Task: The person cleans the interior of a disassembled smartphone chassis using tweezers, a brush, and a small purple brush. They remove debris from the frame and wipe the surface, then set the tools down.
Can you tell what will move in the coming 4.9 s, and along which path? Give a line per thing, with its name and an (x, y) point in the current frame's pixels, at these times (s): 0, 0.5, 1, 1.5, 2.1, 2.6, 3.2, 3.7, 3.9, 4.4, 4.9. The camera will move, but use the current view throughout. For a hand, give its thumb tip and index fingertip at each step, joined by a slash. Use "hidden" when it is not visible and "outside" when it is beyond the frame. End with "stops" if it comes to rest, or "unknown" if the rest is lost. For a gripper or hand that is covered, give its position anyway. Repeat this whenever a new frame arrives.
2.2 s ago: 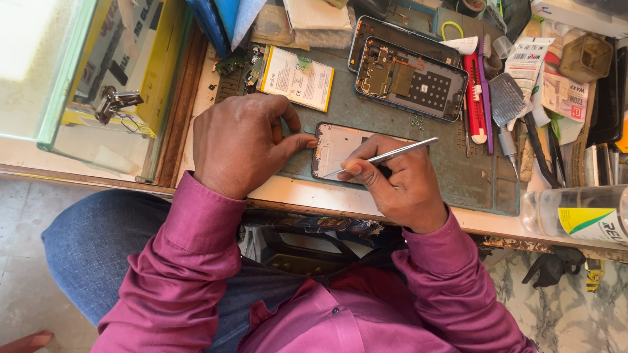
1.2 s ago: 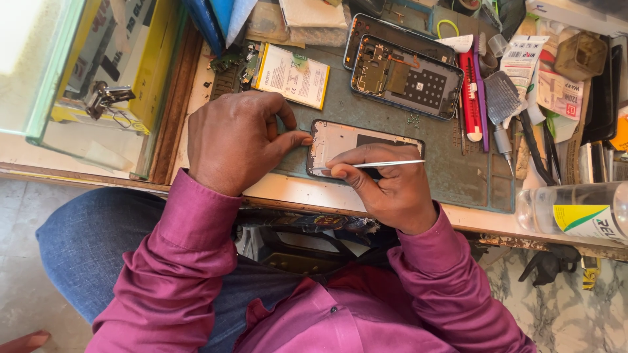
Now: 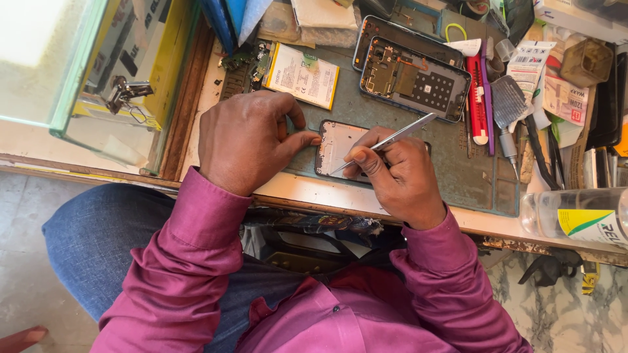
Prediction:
silver phone chassis with black panel: (371, 154) (376, 155) (376, 155) (376, 155) (376, 155) (376, 155) (376, 155) (376, 155) (376, 155) (376, 155) (386, 154)
metal tweezers: (384, 143) (395, 139) (417, 138) (458, 143) (456, 158) (440, 143) (417, 142) (409, 173) (437, 154) (483, 180) (504, 210)
left hand: (316, 141)/(295, 128) (334, 183)/(324, 157) (328, 192)/(335, 187) (318, 190)/(306, 181) (320, 131)/(327, 111) (322, 157)/(301, 152) (323, 155)/(314, 144) (333, 196)/(325, 186) (323, 230)/(308, 215) (337, 159)/(316, 152) (342, 165)/(335, 111)
right hand: (355, 149)/(353, 159) (376, 146)/(362, 150) (405, 137)/(388, 136) (453, 134)/(433, 128) (440, 152)/(434, 138) (416, 133)/(413, 126) (383, 134)/(385, 137) (385, 181)/(377, 168) (422, 153)/(411, 145) (473, 169)/(471, 151) (486, 201)/(484, 188)

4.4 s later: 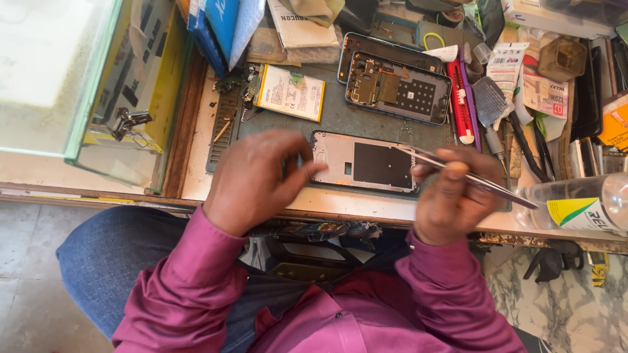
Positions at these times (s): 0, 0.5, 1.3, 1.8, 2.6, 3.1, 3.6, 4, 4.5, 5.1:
metal tweezers: (466, 176) (493, 204) (483, 201) (483, 189) (459, 166) (461, 166) (464, 162) (467, 173) (470, 180) (467, 187)
left hand: (325, 166)/(305, 161) (331, 172)/(320, 120) (328, 172)/(331, 114) (327, 172)/(326, 111) (327, 171)/(327, 115) (326, 172)/(328, 117) (328, 172)/(330, 120) stops
right hand: (455, 167)/(453, 149) (474, 197)/(472, 184) (444, 198)/(451, 190) (442, 195)/(449, 189) (434, 185)/(435, 182) (436, 179)/(439, 176) (437, 177)/(439, 178) (436, 185)/(440, 184) (441, 188)/(443, 184) (434, 197)/(439, 190)

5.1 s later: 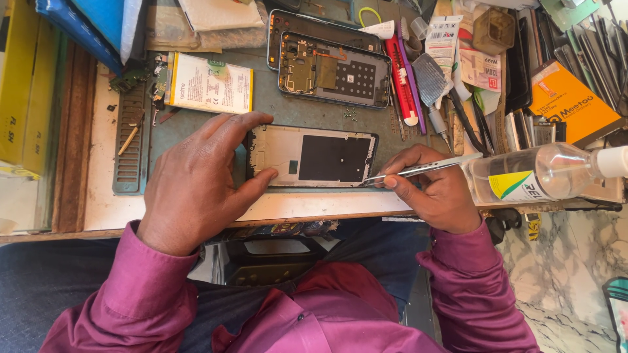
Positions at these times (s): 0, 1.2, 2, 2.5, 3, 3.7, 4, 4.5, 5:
silver phone chassis with black panel: (312, 157) (311, 158) (312, 158) (314, 161) (316, 164) stops
metal tweezers: (420, 170) (344, 199) (341, 193) (329, 193) (410, 204) (420, 225) (417, 230) (419, 217) (423, 212)
left hand: (271, 172)/(265, 115) (272, 170)/(263, 113) (251, 147)/(266, 113) (239, 152)/(262, 116) (264, 163)/(271, 123) (259, 168)/(270, 130) (257, 167)/(268, 133) stops
right hand: (389, 183)/(393, 174) (312, 201)/(318, 187) (304, 195)/(310, 182) (289, 194)/(296, 181) (379, 198)/(382, 184) (381, 210)/(389, 201) (378, 215)/(386, 206) (381, 210)/(386, 199) (385, 207)/(390, 196)

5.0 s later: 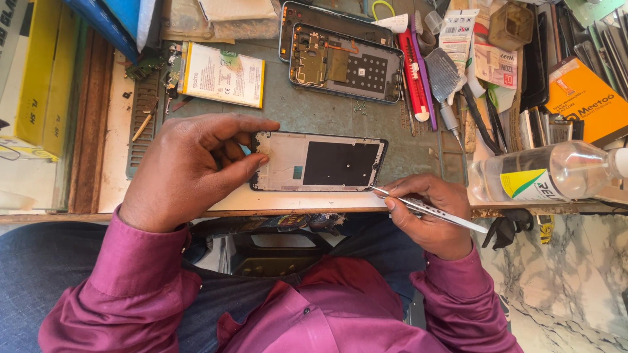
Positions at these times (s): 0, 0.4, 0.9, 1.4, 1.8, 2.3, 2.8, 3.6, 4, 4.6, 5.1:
metal tweezers: (428, 209) (413, 208) (363, 207) (310, 214) (309, 219) (326, 209) (336, 204) (419, 193) (385, 191) (307, 222) (322, 207)
left hand: (263, 159)/(272, 125) (262, 158)/(270, 125) (261, 157)/(268, 128) (256, 158)/(265, 126) (258, 158)/(265, 125) (259, 158)/(266, 127) (259, 157)/(267, 126) (262, 160)/(270, 129) (260, 160)/(269, 129) (256, 158)/(262, 126) (245, 138)/(262, 123)
right hand: (389, 202)/(394, 192) (373, 203)/(380, 195) (321, 202)/(330, 194) (266, 209)/(274, 196) (265, 206)/(269, 197) (277, 205)/(288, 195) (284, 203)/(297, 195) (377, 204)/(381, 194) (339, 201)/(346, 189) (257, 205)/(269, 199) (272, 203)/(285, 194)

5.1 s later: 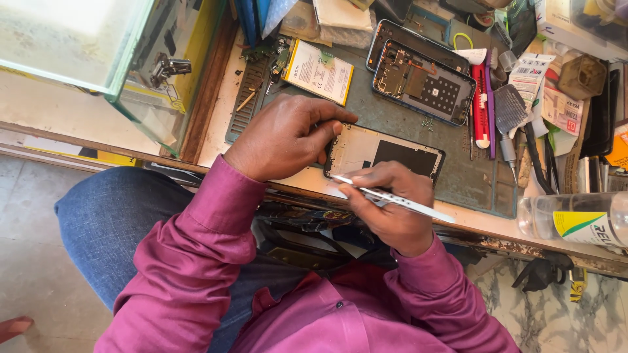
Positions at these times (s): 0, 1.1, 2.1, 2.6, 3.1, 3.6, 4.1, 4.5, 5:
silver phone chassis with black panel: (384, 159) (389, 152) (389, 152) (389, 152) (389, 152) (389, 152) (398, 151) (413, 171) (369, 216)
metal tweezers: (392, 198) (423, 258) (407, 253) (356, 232) (402, 255) (503, 284) (468, 265) (464, 240) (444, 226)
left hand: (338, 127)/(352, 118) (332, 231)/(325, 232) (303, 213)/(296, 153) (287, 225)/(278, 230) (292, 212)/(281, 217) (352, 176)/(349, 104) (359, 178)/(359, 106) (390, 221)/(354, 153) (379, 222)/(386, 190)
right hand: (347, 188)/(362, 181) (374, 255)/(382, 238) (378, 230)/(379, 197) (325, 229)/(320, 210) (368, 254)/(373, 239) (486, 256)/(455, 228) (440, 243)/(437, 228) (424, 206)/(449, 208) (402, 219)/(421, 214)

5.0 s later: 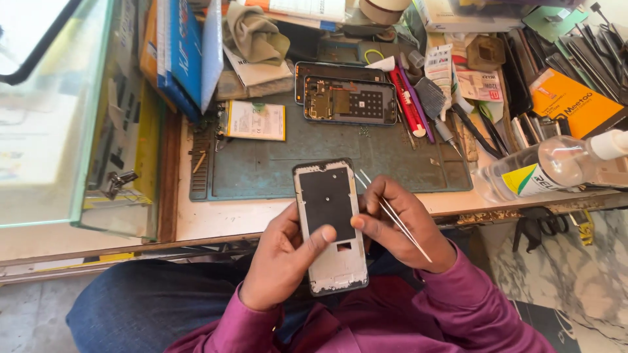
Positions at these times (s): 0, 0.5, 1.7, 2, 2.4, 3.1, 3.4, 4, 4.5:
silver phone chassis with black panel: (330, 227) (316, 203) (307, 198) (307, 199) (308, 199) (307, 199) (308, 199) (313, 201) (320, 206)
metal tweezers: (394, 216) (419, 209) (409, 223) (408, 224) (412, 228) (402, 222) (415, 219) (394, 225) (415, 209)
left hand: (333, 230)/(336, 201) (321, 211)/(307, 186) (320, 210)/(302, 189) (319, 212)/(300, 188) (320, 211)/(301, 188) (321, 212)/(303, 190) (321, 211)/(301, 188) (325, 215)/(309, 192) (327, 217)/(311, 191)
right hand: (358, 221)/(373, 211) (394, 199)/(390, 177) (377, 215)/(374, 207) (378, 216)/(375, 207) (379, 219)/(377, 211) (369, 213)/(367, 204) (381, 210)/(377, 198) (365, 207)/(373, 207) (396, 203)/(393, 190)

